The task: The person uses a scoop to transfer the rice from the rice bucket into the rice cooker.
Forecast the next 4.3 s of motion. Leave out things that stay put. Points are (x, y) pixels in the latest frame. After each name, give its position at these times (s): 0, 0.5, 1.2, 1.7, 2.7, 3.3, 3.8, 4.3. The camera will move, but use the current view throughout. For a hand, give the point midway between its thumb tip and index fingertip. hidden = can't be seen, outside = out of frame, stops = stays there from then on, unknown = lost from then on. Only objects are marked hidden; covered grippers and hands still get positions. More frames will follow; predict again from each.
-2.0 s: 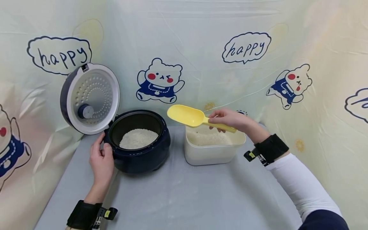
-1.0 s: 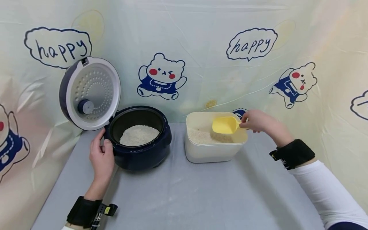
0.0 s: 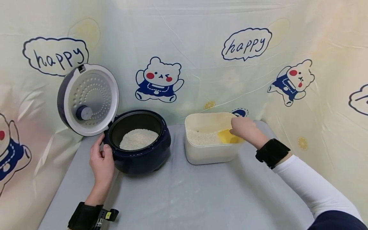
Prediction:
yellow plastic rice scoop: (231, 137) (223, 136) (215, 137) (211, 137) (214, 130) (218, 127) (208, 121) (181, 115)
right hand: (228, 131) (224, 132) (219, 135) (215, 136) (223, 132) (227, 130) (218, 125) (190, 115)

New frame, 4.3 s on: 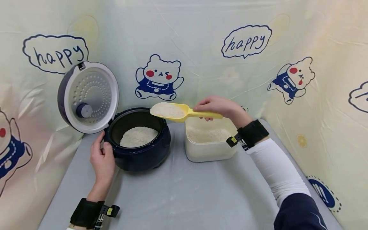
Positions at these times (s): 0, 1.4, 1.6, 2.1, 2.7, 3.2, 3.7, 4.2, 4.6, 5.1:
yellow plastic rice scoop: (181, 112) (160, 111) (160, 111) (158, 108) (153, 113) (155, 116) (180, 115) (217, 117) (230, 127) (230, 134)
right hand: (189, 113) (166, 111) (166, 110) (163, 109) (162, 115) (166, 118) (190, 119) (224, 119) (232, 125) (230, 132)

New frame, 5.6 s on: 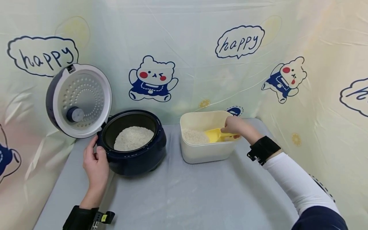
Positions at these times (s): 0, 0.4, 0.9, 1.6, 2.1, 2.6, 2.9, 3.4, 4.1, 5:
yellow plastic rice scoop: (217, 135) (212, 136) (209, 136) (205, 136) (206, 132) (211, 128) (215, 125) (211, 121) (170, 115) (152, 115)
right hand: (219, 132) (217, 133) (215, 135) (211, 136) (214, 133) (221, 131) (224, 129) (221, 126) (178, 116) (159, 116)

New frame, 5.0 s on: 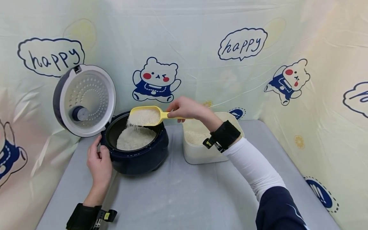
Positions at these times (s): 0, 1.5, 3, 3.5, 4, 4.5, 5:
yellow plastic rice scoop: (155, 116) (153, 116) (231, 128) (232, 134) (229, 137) (223, 139) (217, 139)
right hand: (162, 116) (163, 120) (235, 128) (232, 129) (223, 133) (222, 136) (218, 137)

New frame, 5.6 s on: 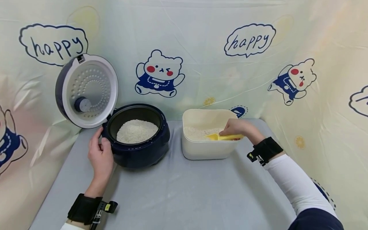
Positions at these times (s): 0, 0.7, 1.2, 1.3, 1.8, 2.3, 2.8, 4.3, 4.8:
yellow plastic rice scoop: (214, 137) (212, 137) (210, 136) (209, 136) (211, 133) (214, 127) (216, 123) (162, 108) (159, 111)
right hand: (218, 136) (217, 136) (216, 135) (215, 135) (218, 132) (224, 129) (225, 127) (169, 112) (164, 113)

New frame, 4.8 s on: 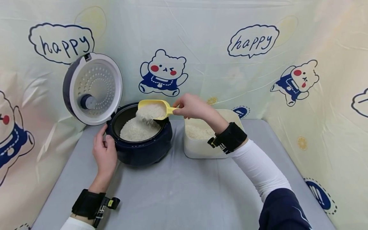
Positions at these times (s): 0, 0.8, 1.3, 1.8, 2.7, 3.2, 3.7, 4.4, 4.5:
yellow plastic rice scoop: (163, 110) (161, 105) (163, 106) (189, 113) (230, 127) (225, 132) (214, 134) (209, 134) (209, 133)
right hand: (167, 112) (166, 109) (171, 112) (195, 118) (232, 127) (225, 131) (218, 134) (212, 134) (211, 133)

